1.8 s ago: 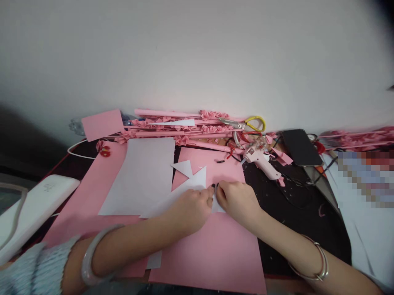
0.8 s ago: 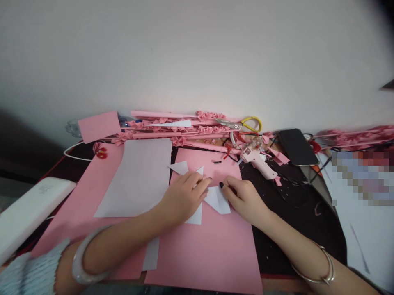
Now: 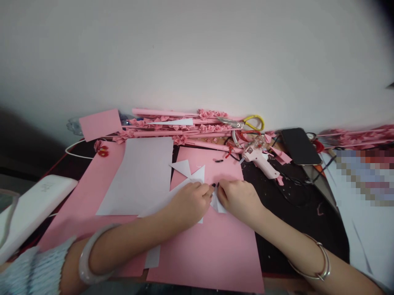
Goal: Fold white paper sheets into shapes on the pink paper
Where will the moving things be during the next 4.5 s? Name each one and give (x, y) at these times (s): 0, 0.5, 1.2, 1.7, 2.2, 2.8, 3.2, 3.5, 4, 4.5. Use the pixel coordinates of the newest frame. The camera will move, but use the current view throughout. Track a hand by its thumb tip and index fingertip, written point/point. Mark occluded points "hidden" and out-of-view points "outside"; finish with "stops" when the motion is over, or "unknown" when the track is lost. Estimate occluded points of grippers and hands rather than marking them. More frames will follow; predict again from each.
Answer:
small white paper square: (217, 202) (217, 201) (218, 195) (217, 194) (217, 194) (214, 187) stops
left hand: (209, 196)/(210, 195) (209, 197)/(210, 197) (212, 201)/(218, 191) (209, 202)/(216, 191) (210, 203)/(217, 190) (208, 209)/(217, 196) stops
right hand: (222, 186)/(226, 193) (223, 188)/(227, 195) (225, 184)/(228, 190) (225, 186)/(228, 192) (226, 188)/(228, 194) (226, 189)/(230, 195) (227, 189)/(230, 196) (227, 193)/(230, 200) (228, 194)/(230, 201) (232, 196)/(234, 203)

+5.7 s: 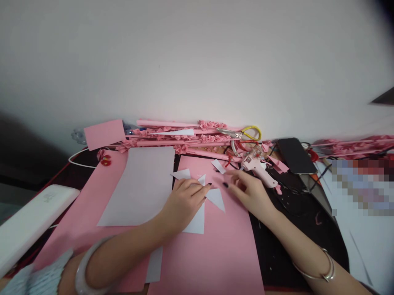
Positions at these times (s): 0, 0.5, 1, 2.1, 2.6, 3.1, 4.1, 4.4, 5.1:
small white paper square: (216, 197) (213, 197) (223, 187) (214, 200) (215, 196) (217, 193) (218, 208) (219, 205) (221, 211)
small folded white paper: (182, 174) (182, 174) (187, 176) (202, 195) (202, 192) (201, 188) hidden hidden hidden
left hand: (204, 195)/(212, 187) (204, 196)/(206, 199) (192, 180)/(194, 159) (209, 201)/(210, 182) (205, 195)/(208, 176) (209, 199)/(210, 175) (212, 199)/(208, 211) (213, 198)/(208, 214) (217, 211)/(211, 228)
right hand: (230, 184)/(227, 174) (223, 197)/(219, 193) (233, 187)/(231, 192) (220, 207)/(224, 215) (222, 201)/(227, 209) (222, 198)/(225, 199) (222, 197)/(222, 203) (224, 195)/(229, 209) (224, 199)/(233, 214)

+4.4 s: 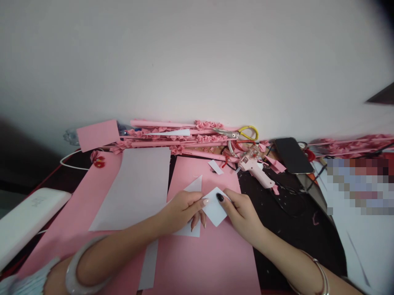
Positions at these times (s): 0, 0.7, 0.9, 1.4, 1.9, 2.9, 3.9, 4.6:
small white paper square: (215, 206) (217, 213) (218, 212) (213, 206) (184, 166) stops
large creased white paper sheet: (188, 228) (188, 228) (188, 228) (188, 228) (188, 228) (190, 207) (210, 211) (206, 201)
left hand: (208, 200)/(203, 216) (212, 214)/(206, 231) (211, 216)/(201, 228) (209, 203)/(200, 215) (182, 167)/(177, 176) (167, 200)/(187, 185) (199, 201)/(202, 189) (197, 195)/(201, 193)
right hand: (219, 197)/(225, 211) (220, 200)/(229, 216) (223, 196)/(231, 213) (215, 198)/(227, 211) (230, 189)/(227, 201) (225, 194)/(224, 198) (226, 198)/(217, 191) (222, 200)/(213, 192)

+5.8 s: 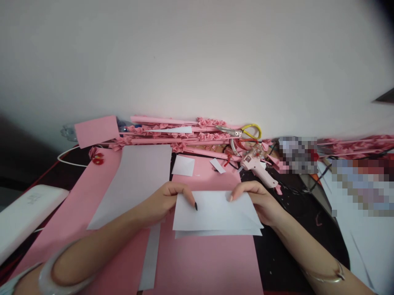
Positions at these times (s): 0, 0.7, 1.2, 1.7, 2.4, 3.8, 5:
large creased white paper sheet: (216, 212) (209, 202) (207, 201) (207, 199) (203, 201) stops
left hand: (190, 200)/(194, 206) (197, 200)/(206, 185) (195, 197)/(205, 185) (195, 197)/(205, 185) (194, 198)/(206, 195) (194, 208)/(201, 207) (193, 212)/(204, 203)
right hand: (240, 195)/(234, 199) (225, 201)/(216, 184) (223, 198)/(215, 185) (223, 197)/(213, 183) (218, 207)/(206, 193) (214, 210)/(202, 201) (216, 210)/(202, 201)

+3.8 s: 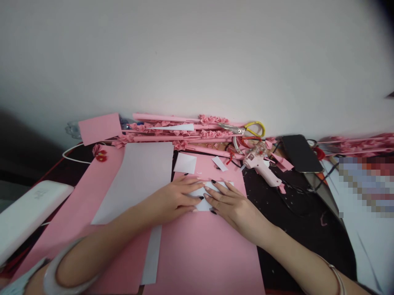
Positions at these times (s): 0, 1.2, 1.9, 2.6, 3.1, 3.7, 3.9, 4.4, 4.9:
left hand: (195, 205)/(203, 205) (195, 209)/(205, 201) (198, 207)/(204, 202) (191, 212)/(203, 201) (192, 213)/(205, 204) (194, 212)/(205, 202) (194, 212)/(203, 201) (195, 210)/(204, 200) (204, 202)/(212, 186)
right hand: (216, 208)/(204, 198) (217, 208)/(204, 198) (217, 209)/(205, 201) (217, 212)/(204, 200) (204, 217)/(201, 192) (226, 203)/(219, 182) (242, 201)/(232, 182) (226, 204)/(210, 187) (224, 199)/(212, 183)

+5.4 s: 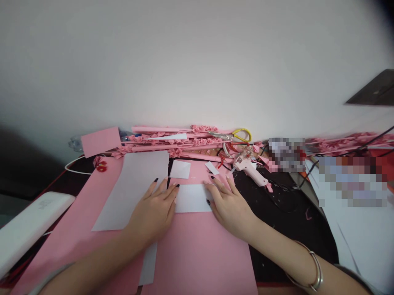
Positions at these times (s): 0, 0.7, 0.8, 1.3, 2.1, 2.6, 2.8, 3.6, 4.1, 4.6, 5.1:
large creased white paper sheet: (197, 198) (201, 193) (201, 193) (202, 206) (192, 181) (197, 194) (196, 195) (199, 197) (199, 196) (199, 189) (200, 197)
left hand: (176, 201)/(181, 188) (177, 196)/(185, 174) (178, 193)/(184, 174) (180, 193)/(181, 196) (171, 181)/(162, 160) (174, 188)/(176, 185) (174, 188)/(178, 188) (187, 201)/(187, 189) (185, 200)/(186, 186) (181, 197)/(183, 186) (180, 199)/(183, 195)
right hand: (215, 198)/(205, 185) (212, 204)/(207, 182) (215, 200)/(208, 184) (221, 193)/(212, 188) (227, 188)/(222, 180) (224, 190)/(219, 184) (218, 195)/(212, 186) (213, 200)/(209, 185) (214, 200)/(211, 184) (215, 199)/(213, 184) (219, 193)/(214, 191)

